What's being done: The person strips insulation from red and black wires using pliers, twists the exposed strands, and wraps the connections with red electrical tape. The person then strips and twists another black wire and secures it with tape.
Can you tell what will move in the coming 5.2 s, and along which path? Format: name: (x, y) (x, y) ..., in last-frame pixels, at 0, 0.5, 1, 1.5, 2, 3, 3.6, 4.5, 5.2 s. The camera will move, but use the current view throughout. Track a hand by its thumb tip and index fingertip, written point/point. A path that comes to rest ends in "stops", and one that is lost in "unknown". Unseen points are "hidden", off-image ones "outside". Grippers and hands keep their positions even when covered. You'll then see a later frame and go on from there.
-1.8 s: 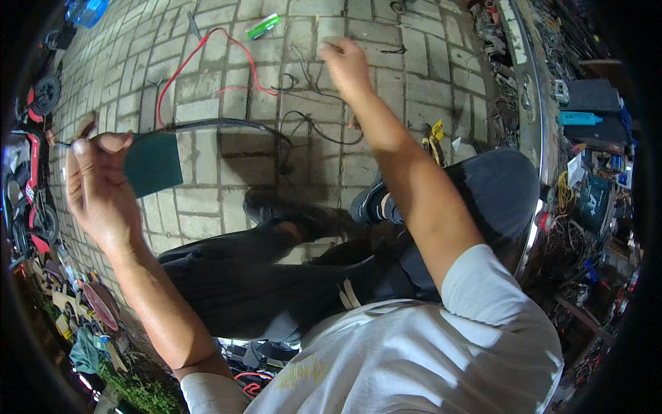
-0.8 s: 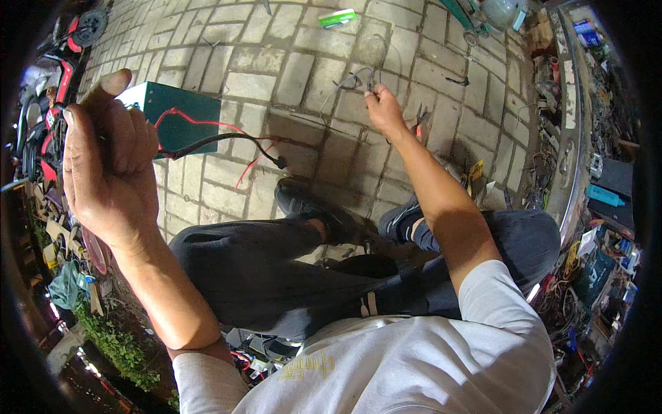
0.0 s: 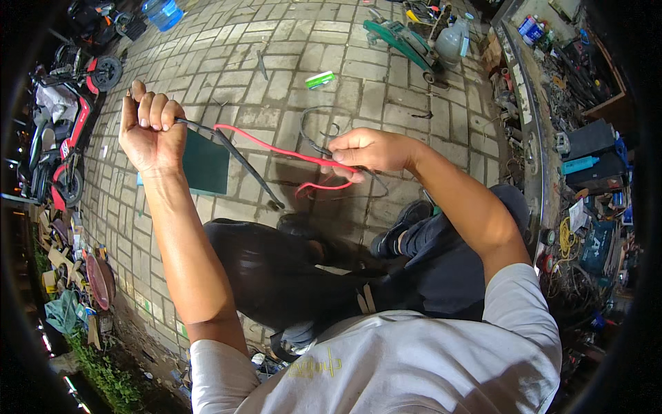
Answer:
long red wire: (284, 152) (324, 151) (339, 77) (356, 86) (365, 93) (352, 112) (373, 144) (416, 163) (382, 142)
thick black cable with plug: (238, 157) (244, 173) (249, 187) (213, 201) (214, 210) (268, 198) (337, 170) (360, 210) (360, 210)
thin black wire with taped splice: (321, 148) (350, 138) (381, 80) (396, 82) (370, 90) (329, 115) (344, 139) (368, 78) (333, 111)
left hand: (124, 95)/(138, 86) (320, 164)/(320, 113) (224, 76)/(218, 82) (159, 95)/(158, 96) (159, 100)/(161, 101) (299, 135)/(309, 133) (301, 137)/(296, 135) (237, 123)/(243, 110) (235, 110)/(244, 94)
right hand: (332, 158)/(329, 173) (339, 149)/(340, 166) (396, 109)/(396, 118) (458, 114)/(456, 126) (464, 116)/(460, 124) (436, 113)/(422, 75) (376, 143)/(369, 145) (428, 103)/(422, 105) (400, 132)/(397, 134)

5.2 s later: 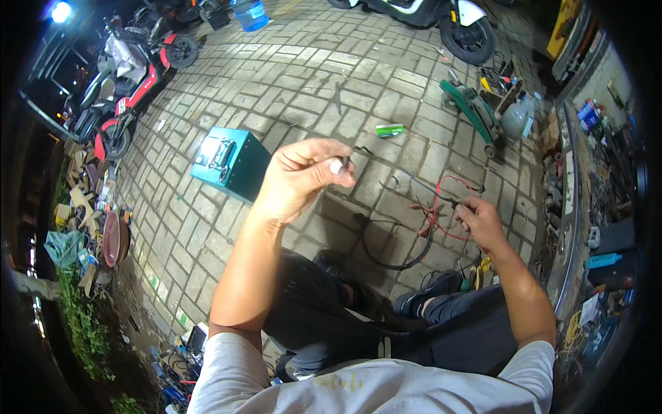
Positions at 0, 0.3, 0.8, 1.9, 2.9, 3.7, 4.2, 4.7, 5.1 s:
long red wire: (440, 212) (468, 185) hidden hidden hidden hidden hidden hidden hidden
thin black wire with taped splice: (409, 176) (443, 193) (417, 175) (418, 184) (424, 183) (431, 182) (423, 187) (435, 191) (420, 191)
left hand: (330, 155)/(340, 141) (365, 170)/(367, 175) (412, 186)/(424, 184) (412, 193)/(404, 205) (410, 194)/(413, 189) (415, 174)/(428, 196) (412, 182)/(410, 181) (419, 179)/(420, 179) (402, 192)/(407, 181)
right hand: (457, 207)/(454, 207) (445, 208)/(440, 209) (451, 205)/(448, 201) (438, 185)/(428, 176) (437, 176)/(436, 194) (446, 172)/(432, 172) (438, 181)/(434, 195) (451, 181)/(446, 184) (434, 201)/(430, 200)

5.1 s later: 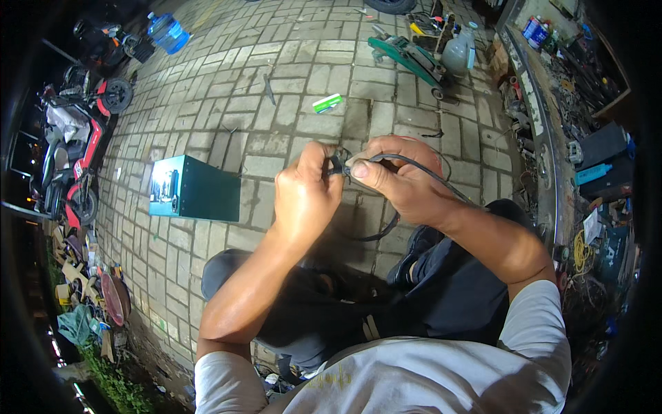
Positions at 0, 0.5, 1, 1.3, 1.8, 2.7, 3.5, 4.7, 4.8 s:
thin black wire with taped splice: (343, 164) (350, 159) (357, 156) (367, 148) (354, 177) (369, 161) (362, 169) (346, 170) (347, 169)
left hand: (329, 169)/(328, 156) (341, 180)/(344, 154) (354, 178)/(353, 171) (354, 190)/(350, 173) (342, 175)/(353, 173) (265, 143)/(259, 134) (344, 180)/(359, 181) (343, 188)/(343, 184) (345, 188)/(344, 183)
right hand: (356, 171)/(356, 170) (370, 167)/(364, 160) (363, 146)/(375, 169) (376, 129)/(377, 147) (367, 177)/(360, 173) (385, 156)/(372, 151) (375, 153)/(365, 142) (358, 169)/(359, 176) (360, 169)/(361, 174)

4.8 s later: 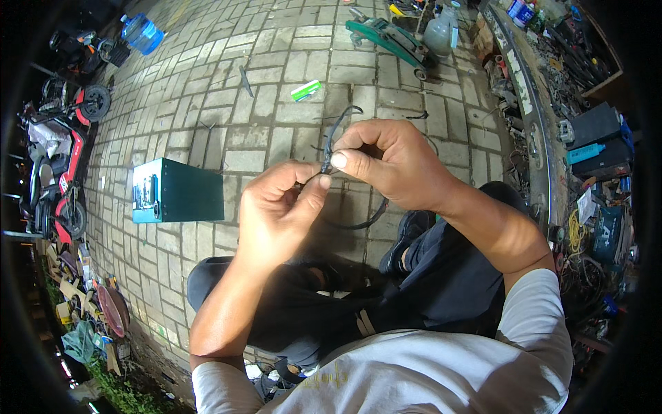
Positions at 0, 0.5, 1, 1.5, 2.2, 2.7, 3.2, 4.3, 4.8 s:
thin black wire with taped splice: (326, 162) (326, 155) (334, 170) (314, 153) (322, 159) (277, 150) (298, 152) (303, 157) (311, 155)
left hand: (325, 183)/(324, 177) (305, 165)/(323, 174) (322, 193)/(313, 199) (309, 172)/(300, 181) (305, 162)/(318, 178) (275, 161)/(273, 172) (299, 167)/(297, 159) (306, 176)/(296, 171) (303, 174)/(303, 168)
right hand: (340, 161)/(341, 167) (343, 159)/(345, 154) (386, 66)/(376, 74) (332, 156)/(337, 156) (349, 143)/(343, 130) (434, 55)/(428, 63) (357, 165)/(341, 163) (327, 159)/(321, 157) (322, 156)/(320, 166)

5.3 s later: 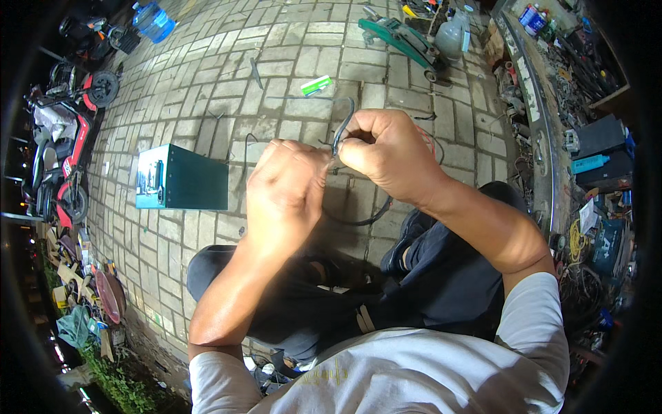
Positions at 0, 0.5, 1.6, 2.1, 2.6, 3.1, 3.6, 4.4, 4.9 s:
thin black wire with taped splice: (335, 148) (315, 140) (329, 158) (299, 144) (333, 155) (324, 171) (307, 143) (321, 149) (327, 161)
left hand: (323, 165)/(324, 157) (305, 153)/(313, 155) (317, 165)/(302, 165) (292, 152)/(284, 154) (313, 157)/(311, 165) (311, 186)/(302, 184) (302, 157)/(301, 146) (317, 162)/(315, 168) (324, 176)/(336, 193)
right hand: (341, 148)/(343, 154) (338, 148)/(330, 151) (367, 153)/(362, 148) (345, 179)/(331, 175) (350, 158)/(344, 151) (437, 44)/(423, 64) (344, 165)/(339, 150) (334, 152)/(330, 155) (338, 152)/(330, 144)

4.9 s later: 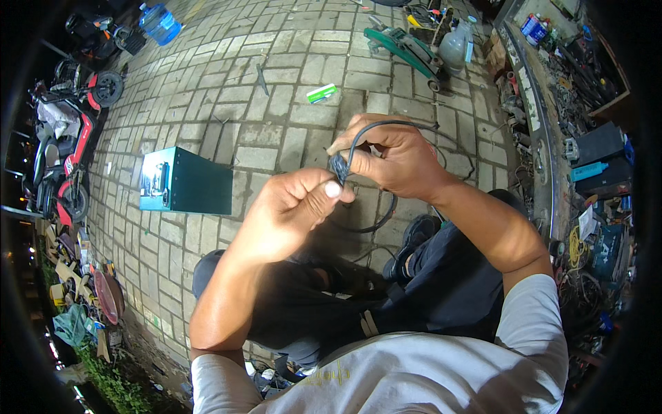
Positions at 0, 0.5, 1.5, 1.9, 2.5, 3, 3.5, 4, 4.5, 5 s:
thin black wire with taped splice: (340, 168) (332, 155) (334, 165) (333, 154) (376, 228) (329, 149) (339, 151) (351, 156) (328, 146) (351, 155)
left hand: (339, 182)/(348, 199) (320, 166)/(315, 164) (330, 172)/(325, 176) (323, 166)/(323, 157) (353, 213)/(348, 224) (326, 171)/(317, 175) (329, 164)/(322, 172) (340, 180)/(330, 190) (307, 168)/(303, 167) (337, 169)/(333, 188)
right hand: (351, 159)/(343, 152) (349, 162)/(347, 162) (395, 94)/(367, 91) (348, 151)/(337, 167) (391, 91)/(392, 92) (363, 152)/(349, 143) (349, 162)/(351, 158) (359, 137)/(365, 134) (341, 167)/(340, 180) (363, 156)/(368, 145)

